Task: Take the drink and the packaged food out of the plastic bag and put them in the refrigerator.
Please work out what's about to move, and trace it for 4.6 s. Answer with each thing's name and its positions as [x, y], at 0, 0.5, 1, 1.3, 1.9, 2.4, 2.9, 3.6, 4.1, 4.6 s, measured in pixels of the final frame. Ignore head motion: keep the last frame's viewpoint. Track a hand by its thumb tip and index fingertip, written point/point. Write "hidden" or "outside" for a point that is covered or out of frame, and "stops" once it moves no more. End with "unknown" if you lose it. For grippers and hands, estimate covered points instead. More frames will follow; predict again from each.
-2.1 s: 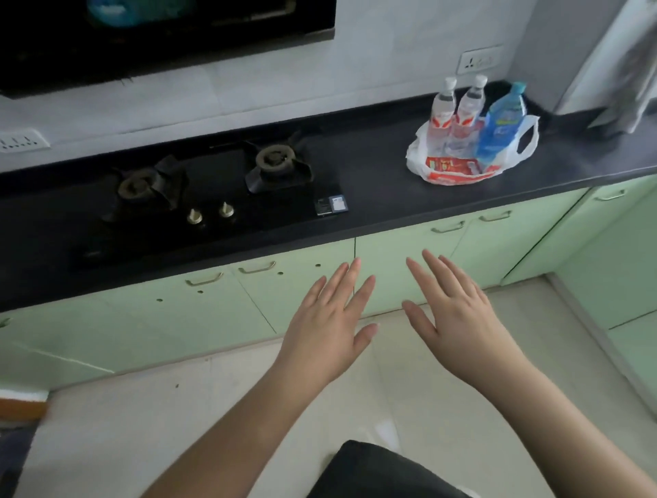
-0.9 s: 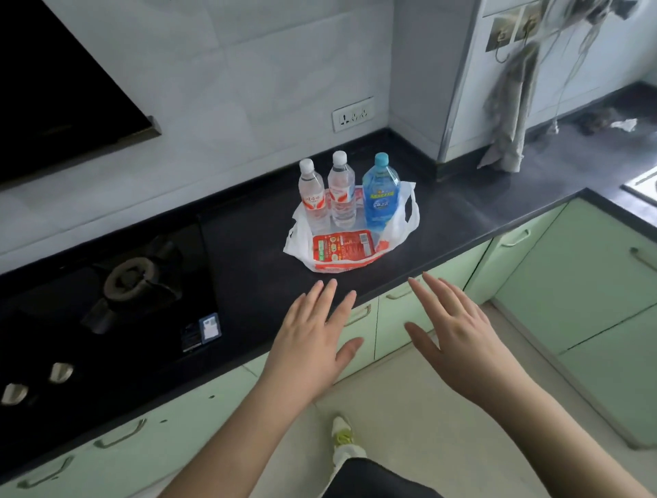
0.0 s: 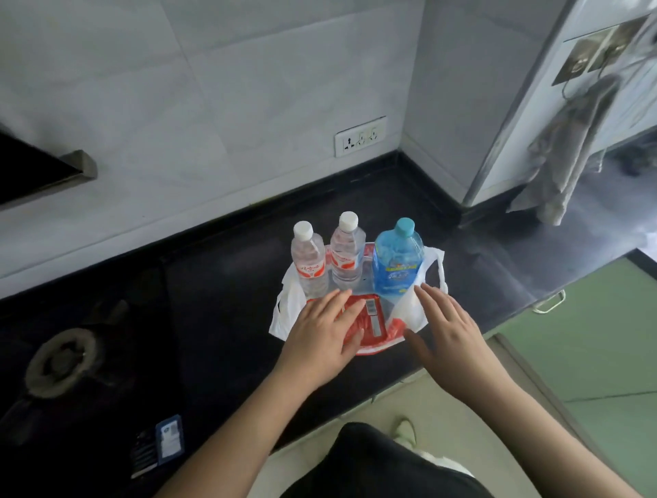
blue drink bottle: [397, 261] [397, 261] [397, 261] [397, 259] [397, 260] [396, 261] [393, 267] [392, 272] [396, 280] [338, 332]
red food packet: [354, 317] [354, 317] [354, 317] [350, 318] [350, 318] [348, 297] [332, 307] [303, 312] [266, 351] [226, 366]
left hand: [359, 329]/[359, 303] [357, 322]/[359, 292] [352, 346]/[348, 298] [353, 340]/[349, 302] [343, 334]/[350, 297] [326, 333]/[331, 305] [316, 345]/[314, 324] [292, 338]/[288, 333] [261, 360]/[263, 350] [218, 377]/[222, 362]
right hand: [402, 327]/[415, 284] [398, 291]/[423, 247] [396, 273]/[411, 222] [394, 270]/[401, 225] [401, 274]/[398, 224] [394, 273]/[404, 234] [383, 278]/[410, 233] [379, 293]/[406, 261] [390, 287]/[399, 269] [319, 368]/[329, 331]

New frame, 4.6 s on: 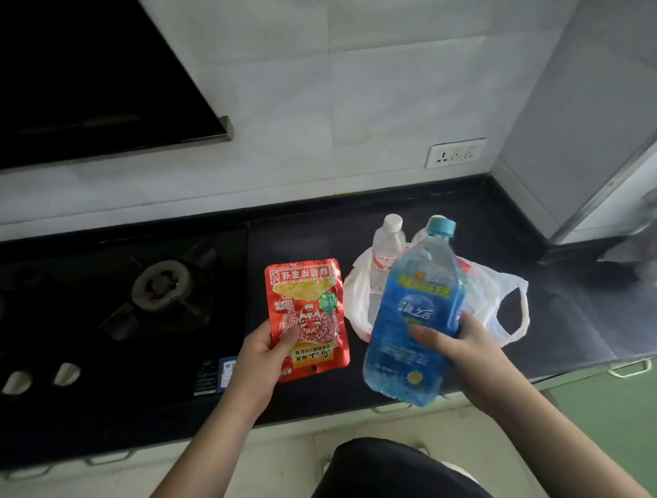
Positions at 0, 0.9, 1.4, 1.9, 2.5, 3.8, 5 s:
blue drink bottle: [417, 315] [402, 312] [327, 411] outside hidden hidden hidden
red food packet: [307, 318] [310, 380] outside hidden hidden hidden hidden
left hand: [301, 325]/[303, 315] [302, 387]/[291, 374] outside outside unknown
right hand: [405, 335]/[410, 311] [408, 356]/[397, 290] [347, 467]/[318, 381] outside unknown

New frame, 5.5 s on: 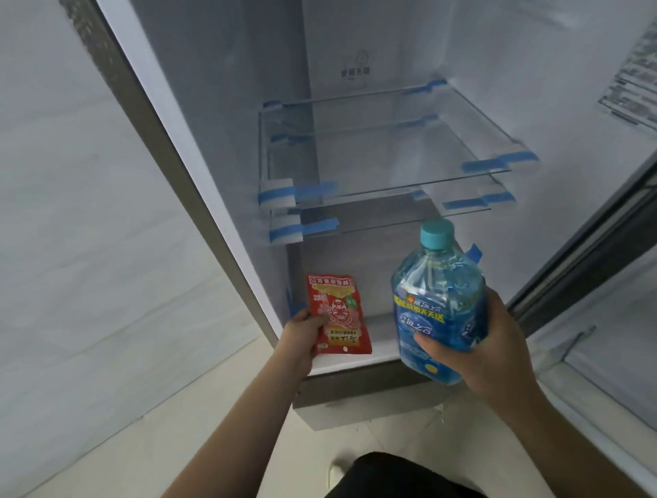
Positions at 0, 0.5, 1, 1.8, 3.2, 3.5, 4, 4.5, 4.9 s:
blue drink bottle: [438, 305] [443, 268] [439, 250] [440, 246] [399, 102] [376, 88] [350, 91] [328, 80] [310, 69]
red food packet: [339, 314] [342, 290] [337, 278] stops
left hand: [328, 318]/[326, 313] [335, 296]/[336, 291] [324, 274]/[324, 276] [357, 288]/[345, 268] [365, 171]/[369, 155] [370, 149]/[356, 130] [365, 158]/[339, 129] [345, 143]/[325, 115] [340, 149]/[307, 118]
right hand: [422, 343]/[446, 286] [425, 302]/[449, 259] [427, 282]/[442, 238] [431, 276]/[443, 234] [383, 138]/[401, 99] [358, 123]/[381, 83] [334, 124]/[356, 85] [316, 116]/[325, 82] [306, 101]/[314, 71]

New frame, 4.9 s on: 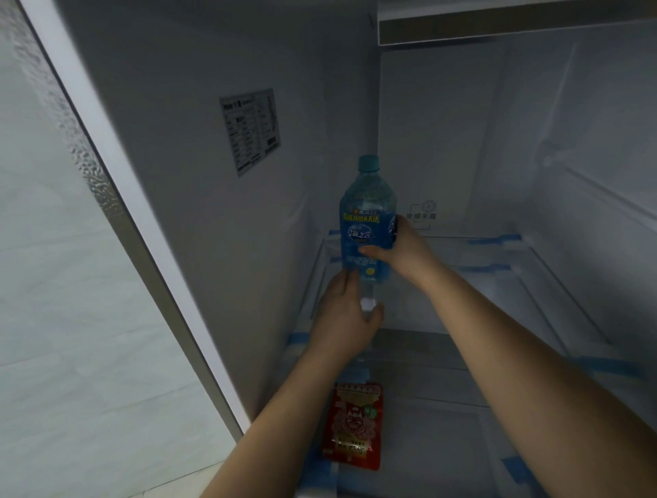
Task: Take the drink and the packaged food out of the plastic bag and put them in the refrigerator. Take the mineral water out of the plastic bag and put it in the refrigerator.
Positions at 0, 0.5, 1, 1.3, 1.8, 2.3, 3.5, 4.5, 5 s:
left hand: [381, 303]/[355, 265] [372, 327]/[348, 297] [365, 380]/[348, 341] [375, 422]/[368, 376] outside/[380, 486] outside unknown
right hand: [357, 250]/[372, 222] [367, 251]/[377, 237] [395, 328]/[402, 291] [406, 381]/[420, 347] outside/[451, 452] outside unknown

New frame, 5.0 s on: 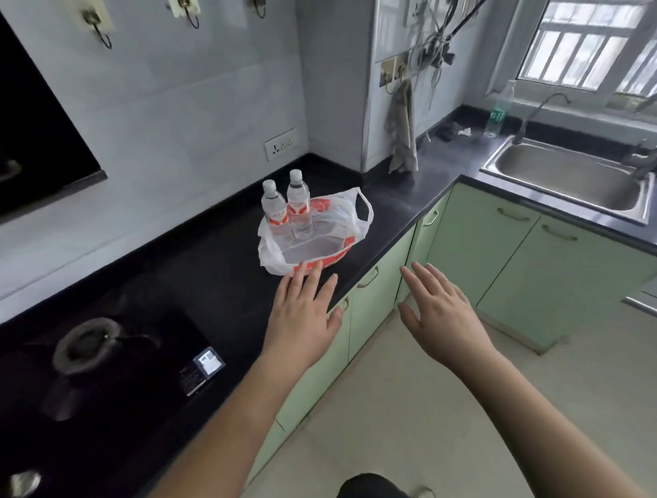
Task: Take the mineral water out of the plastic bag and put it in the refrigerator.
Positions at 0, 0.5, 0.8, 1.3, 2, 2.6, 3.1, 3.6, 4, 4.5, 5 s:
clear water bottle with red-white label: [276, 213] [276, 213] [276, 213] [276, 213] [276, 213] [276, 218] [275, 213] [261, 195] [250, 189] [264, 203] [310, 236]
clear water bottle with red-white label: [300, 204] [300, 204] [300, 204] [300, 204] [300, 204] [298, 202] [305, 200] [323, 175] [320, 160] [317, 165] [349, 196]
left hand: [341, 303]/[332, 269] [348, 233]/[330, 214] [338, 237]/[317, 225] [315, 232]/[298, 215] [294, 233]/[281, 237] [295, 224]/[275, 224] [292, 217]/[275, 217] [281, 201]/[261, 197] [261, 187]/[256, 193] [288, 204]/[267, 209] [336, 241]/[310, 249]
right hand: [400, 300]/[404, 260] [388, 236]/[388, 206] [364, 226]/[360, 199] [320, 219]/[317, 196] [307, 221]/[307, 210] [293, 216]/[296, 208] [299, 214]/[304, 206] [316, 194]/[318, 188] [314, 173]/[311, 176] [326, 172]/[308, 187] [367, 204]/[342, 225]

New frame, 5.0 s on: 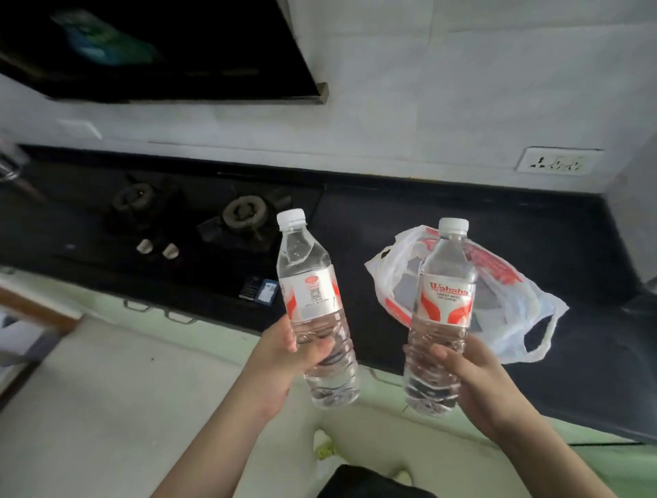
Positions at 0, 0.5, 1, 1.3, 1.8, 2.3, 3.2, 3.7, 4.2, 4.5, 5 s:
clear water bottle with red-white label: [316, 309] [89, 466] outside outside outside outside hidden hidden hidden hidden hidden
clear water bottle with red-white label: [442, 316] [247, 385] outside outside outside outside outside hidden hidden hidden hidden
left hand: [336, 345]/[333, 315] outside/[145, 448] outside outside outside outside unknown
right hand: [431, 357]/[415, 331] [231, 440]/[243, 395] outside outside outside outside outside unknown

